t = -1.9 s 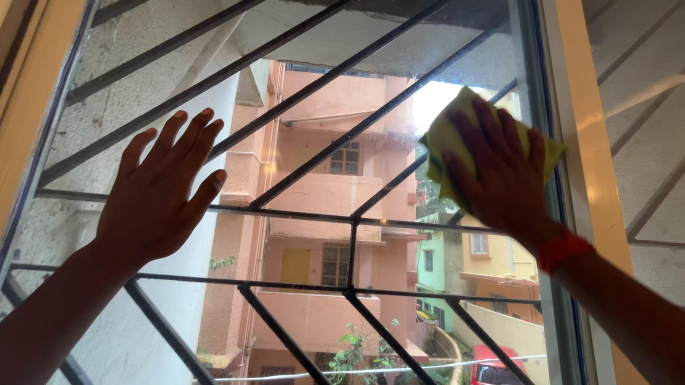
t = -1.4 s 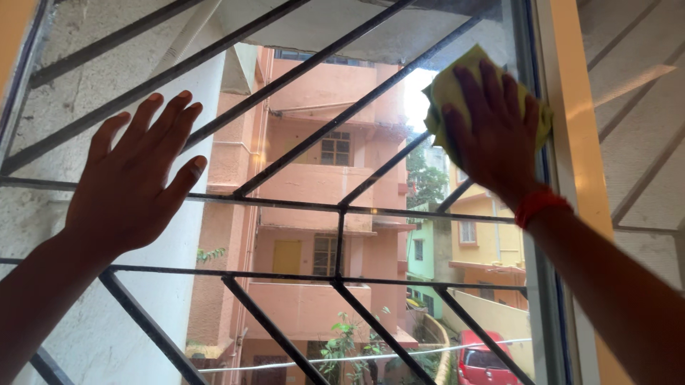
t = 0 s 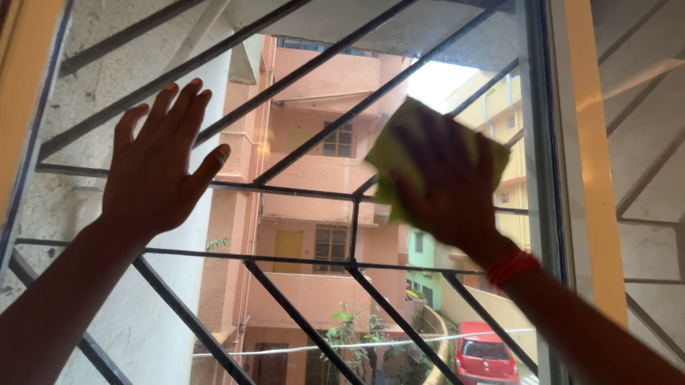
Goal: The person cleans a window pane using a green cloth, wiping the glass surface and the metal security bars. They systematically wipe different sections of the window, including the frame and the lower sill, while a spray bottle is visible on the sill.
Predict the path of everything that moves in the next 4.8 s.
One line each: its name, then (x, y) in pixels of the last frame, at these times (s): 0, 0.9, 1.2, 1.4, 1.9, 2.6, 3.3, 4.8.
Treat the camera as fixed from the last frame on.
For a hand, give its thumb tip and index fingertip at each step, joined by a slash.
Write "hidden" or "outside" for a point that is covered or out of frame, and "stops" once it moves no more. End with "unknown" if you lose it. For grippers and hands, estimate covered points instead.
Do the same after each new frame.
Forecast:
green cleaning cloth: (435, 163) (431, 149) (466, 109) (413, 139) (493, 99) (391, 171) (405, 138) (422, 66)
left hand: (225, 150)/(201, 94) (228, 152)/(205, 96) (228, 150)/(204, 92) (222, 146)/(204, 92) (222, 147)/(204, 93) (224, 146)/(207, 93) (226, 147)/(209, 95) (209, 141)/(189, 95)
right hand: (396, 179)/(406, 128) (390, 159)/(401, 109) (424, 111)/(441, 68) (369, 150)/(385, 100) (450, 97)/(470, 54) (348, 189)/(355, 134) (362, 153)/(373, 101) (375, 68)/(397, 18)

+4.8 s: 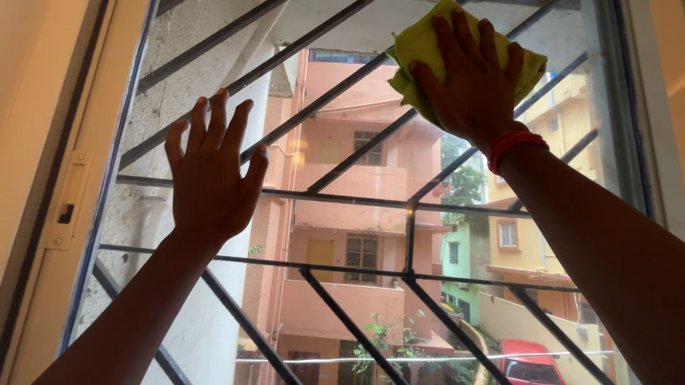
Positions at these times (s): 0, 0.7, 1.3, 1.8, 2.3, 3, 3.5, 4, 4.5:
green cleaning cloth: (466, 68) (453, 76) (353, 131) (423, 81) (335, 98) (263, 145) (217, 163) (170, 198) (221, 150)
left hand: (261, 148)/(242, 106) (259, 157)/(239, 111) (256, 160)/(226, 112) (220, 207)/(156, 127) (200, 206)/(139, 130) (190, 224)/(136, 141) (148, 208)/(123, 139) (120, 183)/(97, 129) (118, 196)/(82, 133)
right hand: (417, 73)/(439, 22) (404, 87)/(425, 32) (310, 151)/(315, 93) (375, 82)/(399, 36) (288, 111)/(303, 60) (217, 165)/(221, 107) (166, 183)/(170, 123) (109, 225)/(115, 163) (174, 169)/(178, 113)

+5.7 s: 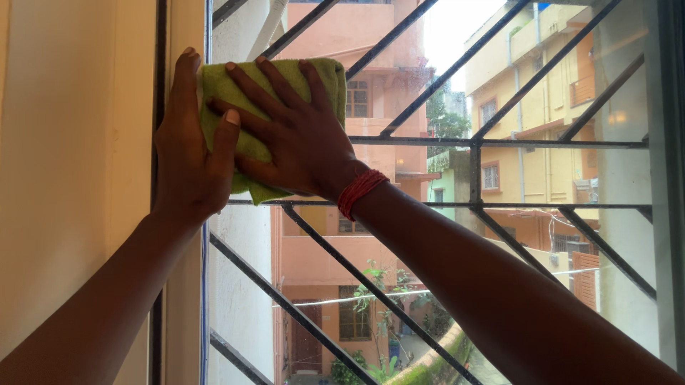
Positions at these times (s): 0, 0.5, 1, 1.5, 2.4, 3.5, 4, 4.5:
green cleaning cloth: (272, 126) (272, 146) (279, 159) (277, 170) (272, 234) (284, 314) (322, 272) (420, 206)
left hand: (229, 114)/(188, 59) (229, 109)/(200, 56) (235, 120)/(219, 75) (245, 190)/(222, 141) (246, 272)/(218, 220) (276, 351)/(239, 306) (292, 318)/(258, 270) (299, 319)/(268, 271)
right hand: (233, 157)/(217, 101) (231, 183)/(220, 120) (225, 197)/(222, 130) (238, 198)/(221, 146) (237, 276)/(214, 225) (248, 373)/(233, 310) (288, 320)/(271, 270) (376, 219)/(394, 172)

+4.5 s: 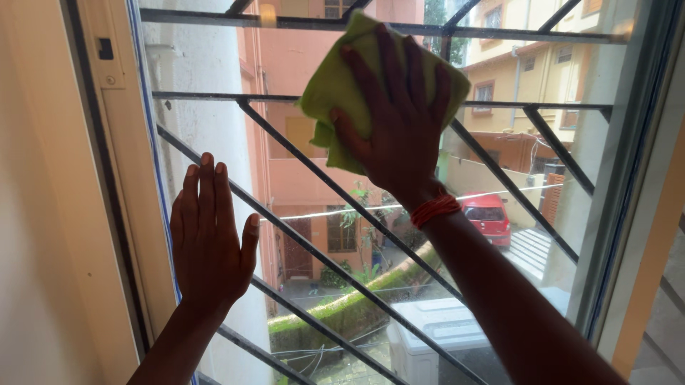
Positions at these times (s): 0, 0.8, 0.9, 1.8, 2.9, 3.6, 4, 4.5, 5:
green cleaning cloth: (381, 94) (474, 102) (478, 95) (520, 68) (577, 11) outside (574, 52) (519, 214) (485, 203)
left hand: (254, 215)/(217, 168) (255, 216)/(217, 171) (253, 216)/(215, 171) (244, 212)/(190, 171) (238, 210)/(182, 167) (243, 209)/(187, 168) (238, 208)/(183, 167) (240, 206)/(184, 164) (250, 216)/(195, 175)
right hand: (333, 110)/(352, 51) (423, 115)/(454, 61) (428, 104)/(459, 52) (462, 89)/(487, 30) (543, 34)/outside outside (518, 62)/(543, 3) (479, 228)/(489, 181) (440, 216)/(455, 167)

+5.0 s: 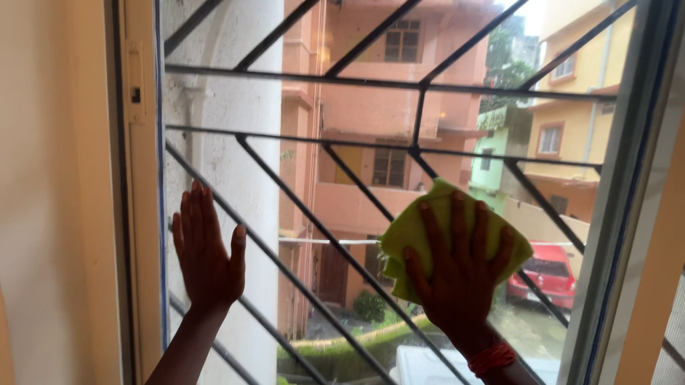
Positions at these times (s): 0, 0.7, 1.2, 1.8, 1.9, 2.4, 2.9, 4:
green cleaning cloth: (454, 244) (411, 228) (360, 290) (315, 263) (324, 250) (265, 193) (190, 228) (162, 323)
left hand: (241, 229)/(204, 190) (233, 234)/(195, 197) (210, 236)/(185, 192) (199, 241)/(180, 196) (187, 256)/(171, 211) (166, 299)/(155, 254) (154, 306)/(134, 257) (105, 313)/(90, 263)
right hand: (409, 251)/(428, 206) (364, 236)/(389, 189) (325, 303)/(330, 255) (278, 280)/(271, 235) (287, 263)/(287, 213) (212, 199)/(228, 140) (139, 241)/(137, 184) (113, 338)/(106, 291)

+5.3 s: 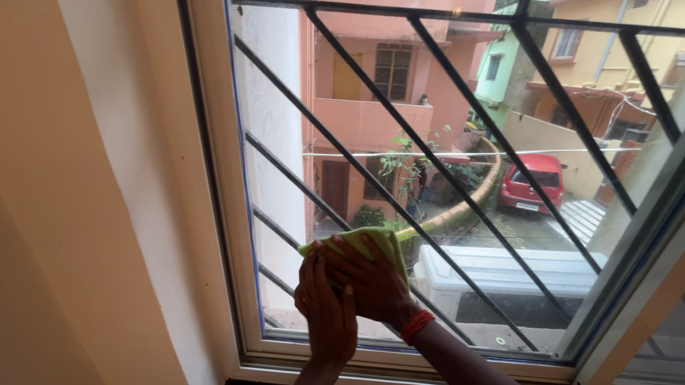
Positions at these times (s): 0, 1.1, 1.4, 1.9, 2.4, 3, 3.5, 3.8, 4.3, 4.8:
green cleaning cloth: (355, 267) (506, 173) (514, 173) (590, 53) (564, 148) (582, 120) (596, 58) (611, 39) (600, 86) (619, 60)
left hand: (346, 287)/(320, 258) (439, 146)/(436, 106) (435, 142)/(436, 104) (433, 144)/(430, 107) (439, 144)/(436, 108) (449, 126)/(443, 92) (460, 119)/(459, 83) (464, 119)/(461, 83) stops
right hand: (325, 292)/(317, 260) (460, 182)/(476, 142) (469, 181)/(486, 142) (537, 56)/(585, 7) (520, 150)/(552, 111) (533, 124)/(568, 82) (539, 58)/(588, 5) (558, 36)/outside (548, 88)/(592, 41) (567, 60)/(615, 12)

